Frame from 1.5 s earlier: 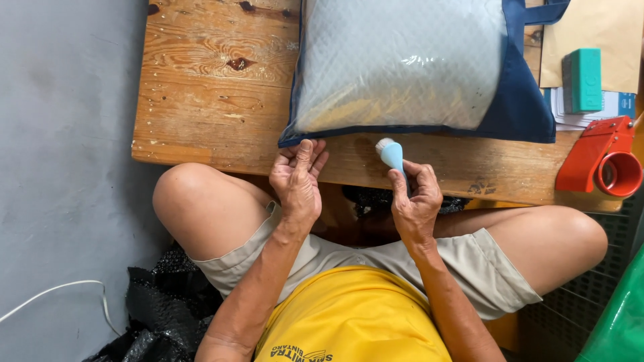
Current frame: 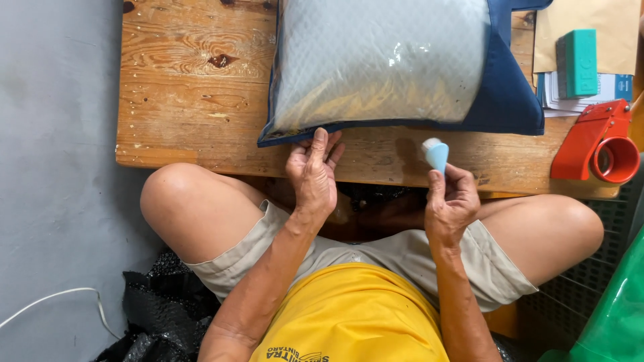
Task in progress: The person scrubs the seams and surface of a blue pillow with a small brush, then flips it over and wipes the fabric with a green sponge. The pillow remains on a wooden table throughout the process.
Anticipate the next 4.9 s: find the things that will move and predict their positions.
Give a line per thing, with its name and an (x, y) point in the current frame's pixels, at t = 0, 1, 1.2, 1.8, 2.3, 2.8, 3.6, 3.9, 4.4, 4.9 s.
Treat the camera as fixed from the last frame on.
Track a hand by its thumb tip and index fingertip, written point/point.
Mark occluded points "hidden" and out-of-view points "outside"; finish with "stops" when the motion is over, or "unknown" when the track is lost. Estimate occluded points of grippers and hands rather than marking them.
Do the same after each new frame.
blue bagged pillow with clear front: (397, 60) (401, 62) (401, 61) (392, 65) (389, 64) (388, 60) (392, 54) (389, 53) (402, 49) (396, 41)
small light blue brush: (437, 157) (434, 140) (422, 145) (379, 144) (377, 153) (427, 144) (477, 151) (438, 155) (523, 162) (511, 163)
left hand: (320, 131)/(320, 136) (321, 133)/(325, 137) (363, 130)/(361, 133) (362, 131)/(366, 140) (350, 139)/(353, 146) (399, 131)/(398, 136) (415, 128)/(415, 140) (404, 133)/(411, 144) (458, 133)/(465, 147) (479, 145)/(488, 153)
right hand: (439, 169)/(444, 164) (434, 151)/(440, 151) (423, 158)/(429, 158) (380, 155)/(386, 152) (383, 164)/(384, 158) (427, 154)/(433, 150) (475, 161)/(483, 159) (440, 167)/(445, 163) (517, 175)/(525, 176) (507, 176)/(514, 178)

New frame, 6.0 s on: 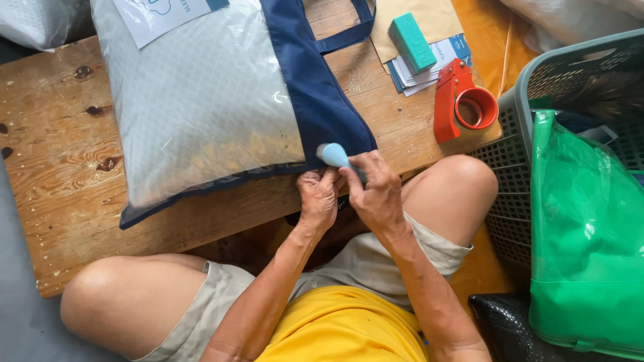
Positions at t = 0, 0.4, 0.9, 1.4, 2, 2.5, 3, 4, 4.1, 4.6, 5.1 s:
blue bagged pillow with clear front: (223, 88) (222, 86) (224, 96) (230, 103) (231, 105) (231, 105) (224, 103) (225, 104) stops
small light blue brush: (337, 157) (363, 155) (295, 203) (288, 196) (291, 193) (287, 195) (368, 161) (338, 153) (331, 156) (370, 162) (356, 155)
left hand: (345, 164)/(345, 172) (345, 160)/(332, 186) (311, 157)/(317, 171) (310, 172)/(317, 158) (310, 177)/(323, 158) (298, 182)/(306, 169) (307, 160)/(313, 152) (313, 165)/(317, 159) (312, 162)/(315, 156) (317, 165)/(319, 161) (321, 165)/(324, 165)
right hand: (340, 167)/(348, 162) (366, 166)/(372, 167) (292, 216)/(317, 203) (286, 211)/(312, 196) (289, 208)/(312, 199) (282, 210)/(309, 198) (361, 169)/(370, 180) (326, 162)/(343, 162) (324, 161)/(336, 159) (341, 175)/(355, 175) (340, 177)/(348, 186)

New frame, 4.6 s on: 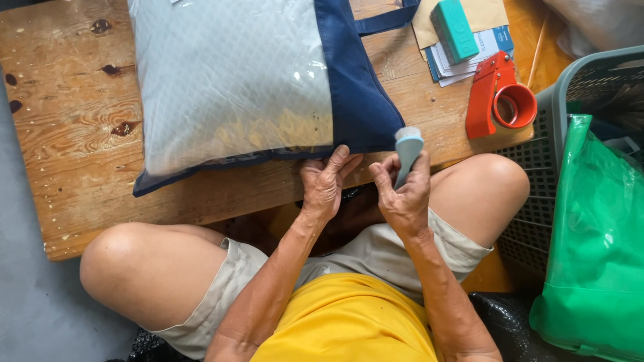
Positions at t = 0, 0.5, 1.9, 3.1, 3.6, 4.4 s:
blue bagged pillow with clear front: (256, 76) (255, 80) (256, 77) (236, 51) (230, 36) (157, 72)
small light blue brush: (408, 151) (394, 143) (388, 180) (418, 122) (343, 41) (187, 220)
left hand: (346, 149)/(348, 145) (349, 150)/(352, 150) (346, 154)/(351, 154) (309, 179)/(301, 167) (170, 128)/(65, 132) (360, 235)/(345, 209)
right hand: (375, 162)/(389, 163) (376, 164)/(383, 174) (376, 187)/(387, 192) (386, 124)/(396, 126) (336, 39)/(335, 45) (207, 216)/(176, 192)

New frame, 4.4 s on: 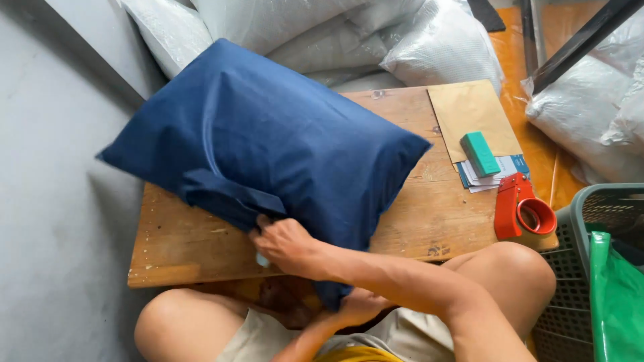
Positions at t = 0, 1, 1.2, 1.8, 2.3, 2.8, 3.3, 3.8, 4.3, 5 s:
blue bagged pillow with clear front: (272, 151) (300, 148) (309, 156) (311, 154) (301, 149) (296, 158) (298, 160) (295, 161) (295, 159) (299, 155)
small light blue brush: (263, 258) (430, 152) (460, 152) hidden hidden hidden (441, 166) stops
green sponge block: (480, 155) (480, 155) (480, 155) (475, 143) (435, 53) (281, 68) (421, 23) (366, 64) (400, 44) (419, 91)
left hand: (403, 296)/(387, 276) (226, 188)/(212, 185) (232, 195)/(206, 179) (312, 140)/(291, 99) (328, 171)/(307, 120) (336, 194)/(308, 146) (336, 196)/(308, 149) (335, 195)/(308, 149) (336, 193)/(309, 146) (336, 183)/(310, 136)
right hand: (271, 262)/(255, 236) (426, 161)/(436, 165) (459, 154)/(468, 159) (472, 151)/(489, 145) (442, 65)/(445, 47) (303, 73)/(301, 82) (428, 36)/(433, 31) (374, 82)/(371, 68) (402, 59)/(415, 35) (420, 94)/(429, 91)

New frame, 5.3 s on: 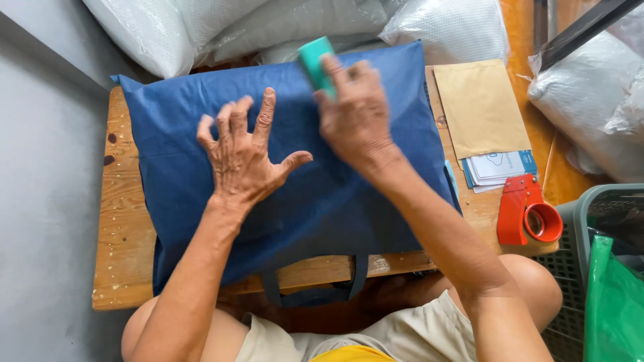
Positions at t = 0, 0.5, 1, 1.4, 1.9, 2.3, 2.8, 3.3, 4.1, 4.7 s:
blue bagged pillow with clear front: (287, 166) (290, 155) (296, 154) (292, 158) (290, 163) (292, 157) (301, 157) (298, 154) (299, 155) (300, 159)
green sponge block: (319, 66) (422, 85) (335, 50) (424, 57) (312, 104) (427, 89) (288, 119) (438, 119) (431, 129) (346, 139)
left hand: (310, 156)/(271, 91) (300, 149)/(263, 89) (301, 153)/(262, 93) (303, 152)/(262, 94) (302, 155)/(259, 95) (301, 153)/(262, 94) (299, 166)/(265, 96) (305, 170)/(264, 95) (311, 188)/(278, 101) (306, 193)/(275, 102)
right hand: (320, 94)/(326, 55) (422, 95)/(432, 83) (342, 69)/(336, 42) (429, 61)/(426, 44) (318, 136)/(316, 90) (423, 102)/(433, 83) (293, 149)/(288, 114) (437, 128)/(447, 115) (430, 135)/(436, 120) (346, 162)/(353, 128)

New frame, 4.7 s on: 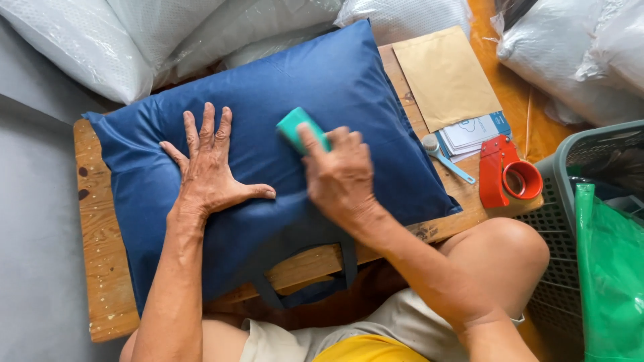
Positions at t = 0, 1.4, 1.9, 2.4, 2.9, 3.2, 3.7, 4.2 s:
green sponge block: (303, 133) (399, 121) (259, 180) (405, 134) (267, 197) (418, 156) (321, 194) (280, 232)
left hand: (275, 194)/(226, 108) (284, 219)/(243, 135) (272, 211)/(239, 131) (281, 224)/(241, 134) (277, 226)/(238, 132) (277, 227)/(238, 132) (271, 230)/(236, 133) (268, 222)/(235, 133)
right hand: (308, 156)/(306, 121) (402, 131)/(401, 135) (266, 201)/(258, 171) (407, 145)/(406, 140) (274, 216)/(282, 182) (411, 169)/(437, 154) (326, 212)/(337, 192) (286, 243)/(292, 228)

